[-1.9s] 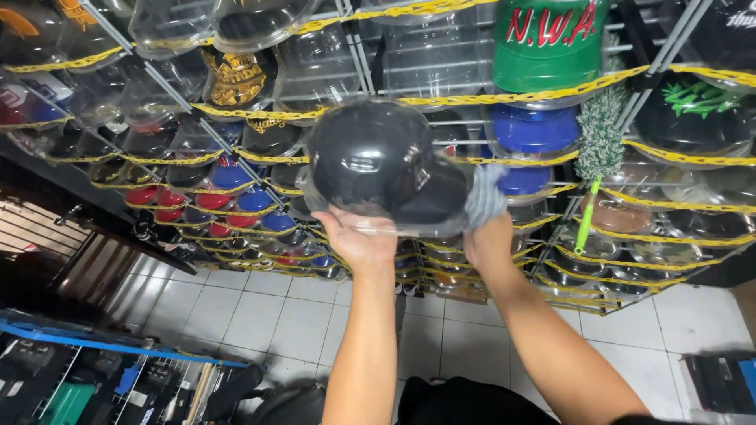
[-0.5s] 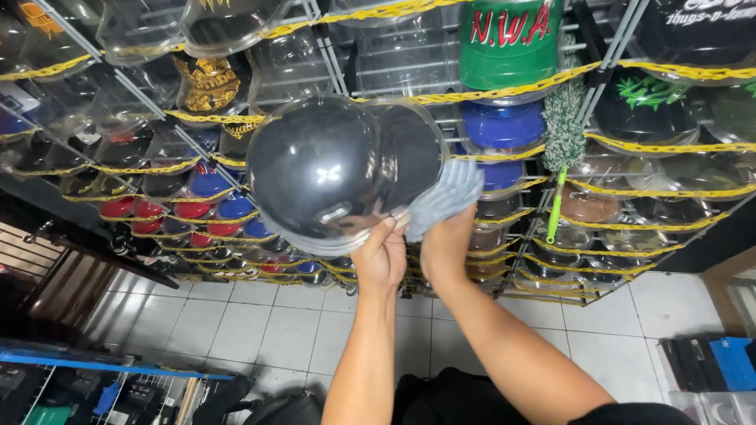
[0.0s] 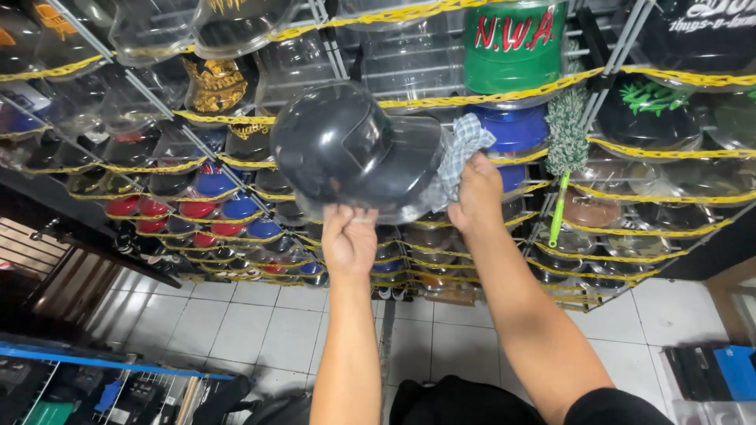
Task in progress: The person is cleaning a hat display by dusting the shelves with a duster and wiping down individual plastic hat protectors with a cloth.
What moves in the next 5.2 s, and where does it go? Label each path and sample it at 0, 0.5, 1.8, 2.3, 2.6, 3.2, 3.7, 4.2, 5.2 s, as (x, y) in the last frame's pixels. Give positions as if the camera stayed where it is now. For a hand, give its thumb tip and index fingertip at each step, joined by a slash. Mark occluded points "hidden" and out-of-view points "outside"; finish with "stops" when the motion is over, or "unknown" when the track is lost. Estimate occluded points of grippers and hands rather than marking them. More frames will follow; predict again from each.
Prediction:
black cap in clear plastic protector: (360, 153) (362, 178) (376, 170) (376, 178) (353, 201) (346, 192) (353, 197) (358, 203) (364, 189)
blue checkered cloth: (461, 153) (435, 191) (442, 186) (449, 185) (424, 220) (420, 198) (445, 200) (428, 177) (421, 188)
left hand: (350, 211)/(337, 218) (342, 219)/(363, 198) (330, 223)/(352, 210) (309, 233)/(330, 201) (339, 244)/(376, 215) (314, 217)/(346, 209) (310, 221)/(334, 201) (375, 239)/(368, 225) (396, 226)/(382, 202)
right hand: (449, 155)/(455, 160) (438, 172)/(446, 161) (424, 186)/(414, 185) (455, 181)/(449, 179) (427, 204)/(427, 203) (423, 179)/(420, 181) (427, 193)/(438, 196) (428, 198)/(421, 199) (426, 195)/(414, 179)

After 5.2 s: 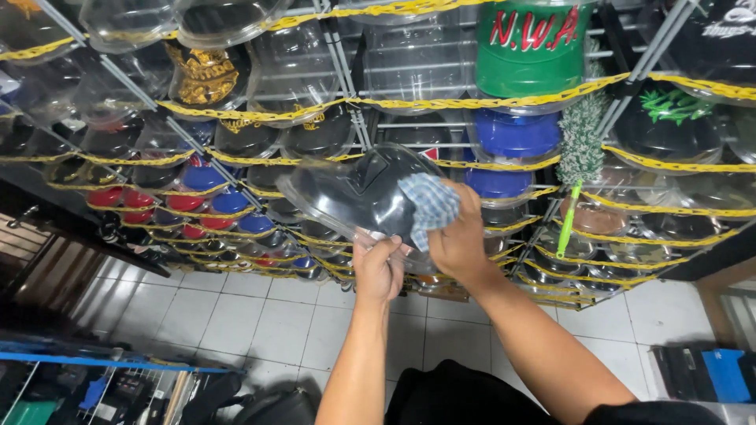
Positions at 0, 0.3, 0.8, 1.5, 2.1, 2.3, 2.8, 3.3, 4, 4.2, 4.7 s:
black cap in clear plastic protector: (366, 198) (365, 194) (340, 194) (343, 199) (337, 191) (345, 185) (357, 188) (360, 192) (363, 187) (362, 186) (368, 190)
blue checkered cloth: (430, 204) (472, 183) (410, 177) (448, 195) (424, 231) (433, 247) (436, 243) (429, 235) (441, 236) (451, 230) (436, 246)
left hand: (400, 240)/(385, 212) (390, 236)/(376, 211) (386, 233)/(373, 211) (375, 238)/(360, 211) (295, 239)/(327, 193) (331, 227)/(345, 192) (392, 243)/(412, 238) (375, 234)/(386, 237) (363, 248)/(364, 249) (364, 251)/(361, 254) (385, 241)/(389, 229)
right hand: (435, 212)/(423, 194) (474, 191)/(478, 161) (430, 190)/(414, 190) (455, 203)/(437, 197) (440, 239)/(435, 215) (426, 220)/(428, 209) (440, 220)/(437, 211) (434, 223)/(429, 212) (461, 205)/(449, 200) (465, 193)/(451, 190) (431, 233)/(436, 218)

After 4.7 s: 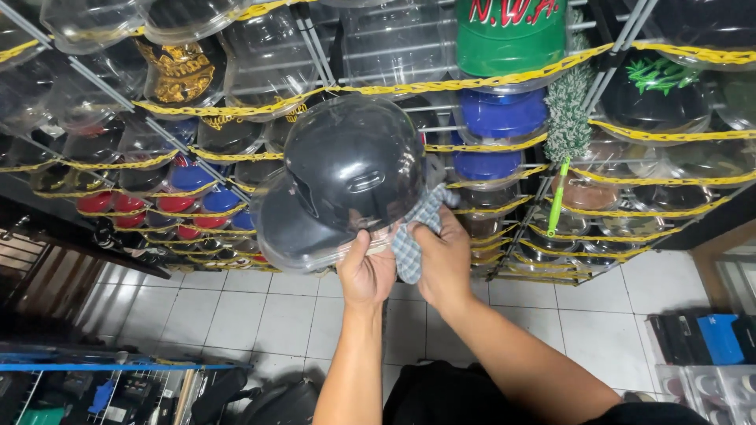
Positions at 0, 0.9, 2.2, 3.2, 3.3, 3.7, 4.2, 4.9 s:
black cap in clear plastic protector: (346, 179) (331, 183) (374, 178) (343, 165) (341, 165) (345, 162) (346, 173) (363, 180)
blue checkered cloth: (419, 231) (422, 197) (500, 143) (448, 208) (432, 223) (424, 233) (428, 240) (454, 224)
left hand: (366, 230)/(369, 217) (345, 231)/(348, 232) (323, 214)/(349, 187) (305, 212)/(335, 170) (309, 211)/(337, 168) (349, 218)/(372, 184) (333, 222)/(356, 182) (325, 227)/(348, 194)
right hand: (413, 219)/(418, 203) (410, 161)/(407, 171) (571, 119)/(519, 104) (490, 183)/(477, 193) (482, 193)/(467, 202) (420, 221)/(430, 220) (432, 218)/(439, 219) (471, 175)/(471, 169)

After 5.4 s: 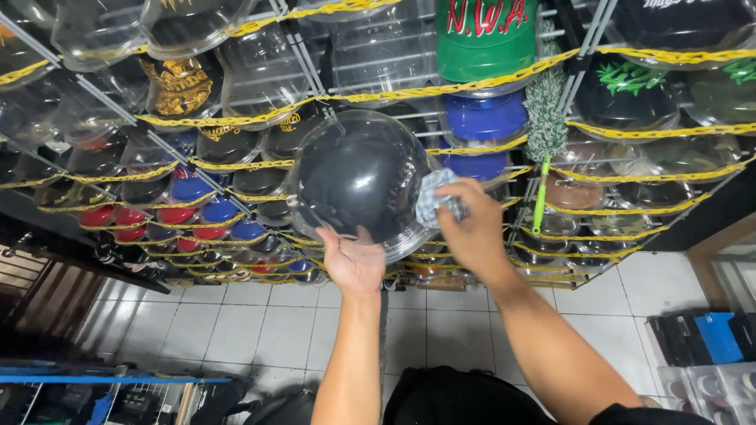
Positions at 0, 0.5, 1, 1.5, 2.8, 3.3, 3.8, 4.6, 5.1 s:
black cap in clear plastic protector: (360, 183) (392, 208) (405, 230) (402, 257) (379, 243) (378, 224) (369, 211) (392, 163) (369, 160)
blue checkered cloth: (436, 197) (465, 162) (476, 189) (461, 171) (421, 207) (440, 178) (464, 189) (488, 170) (405, 249)
left hand: (326, 240)/(341, 219) (341, 232)/(363, 217) (337, 209)/(352, 200) (388, 201)/(390, 215) (386, 186)/(385, 176) (349, 161)/(356, 173) (313, 150)/(325, 156) (320, 185)/(325, 163) (346, 192)/(340, 176)
right hand: (449, 209)/(444, 187) (453, 188)/(450, 173) (468, 201)/(461, 202) (459, 171)/(453, 154) (395, 188)/(390, 177) (437, 162)/(433, 150) (452, 175)/(442, 167) (481, 158)/(460, 191) (381, 283)/(389, 237)

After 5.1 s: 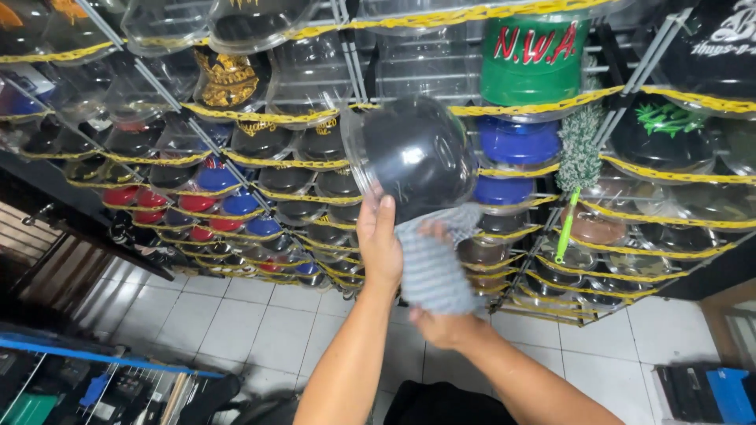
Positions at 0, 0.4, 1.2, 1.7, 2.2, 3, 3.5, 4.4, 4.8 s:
black cap in clear plastic protector: (410, 171) (425, 208) (402, 169) (412, 195) (425, 252) (380, 254) (376, 233) (339, 220) (322, 226)
blue checkered cloth: (435, 262) (462, 141) (480, 159) (498, 172) (474, 164) (468, 262) (430, 305) (402, 276) (378, 289)
green fluffy duster: (578, 165) (578, 165) (578, 165) (578, 165) (578, 165) (578, 165) (578, 165) (461, 223) (463, 160)
left hand: (385, 200)/(378, 183) (405, 218)/(402, 201) (338, 187)/(357, 175) (349, 231)/(358, 224) (352, 233)/(359, 230) (372, 293)/(386, 295) (400, 276)/(406, 285) (361, 267)/(356, 259) (330, 269)/(340, 256)
right hand: (408, 293)/(419, 249) (423, 171)/(418, 137) (474, 163)/(455, 167) (480, 173)/(471, 175) (457, 176)/(462, 170) (480, 251)/(477, 250) (508, 243)/(513, 225) (501, 304)/(497, 288) (461, 196)/(468, 173)

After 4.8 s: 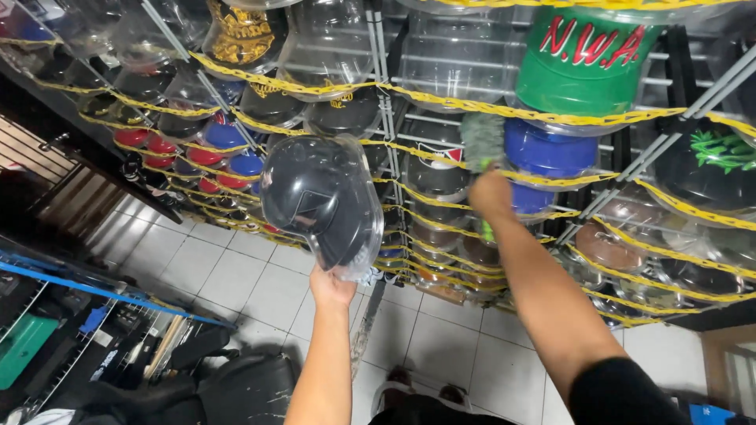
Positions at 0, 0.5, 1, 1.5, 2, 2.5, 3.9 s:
black cap in clear plastic protector: (321, 203) (319, 199) (336, 214) (319, 207) (335, 211) (338, 212) (316, 219)
blue checkered cloth: (369, 277) (344, 277) (342, 288) (335, 284) (347, 287) (343, 286) (330, 292)
green fluffy duster: (483, 156) (458, 150) (423, 129) (483, 146) (431, 147) (461, 157) (394, 155)
left hand: (322, 249)/(335, 237) (302, 239)/(317, 229) (302, 247)/(317, 239) (297, 247)/(313, 239) (308, 249)/(323, 241) (307, 250)/(323, 240) (295, 260)/(307, 249)
right hand: (475, 193)/(486, 169) (458, 183)/(461, 171) (445, 160)/(450, 164) (495, 176)/(487, 171) (437, 179)/(438, 177) (446, 201)/(450, 183) (408, 203)/(404, 189)

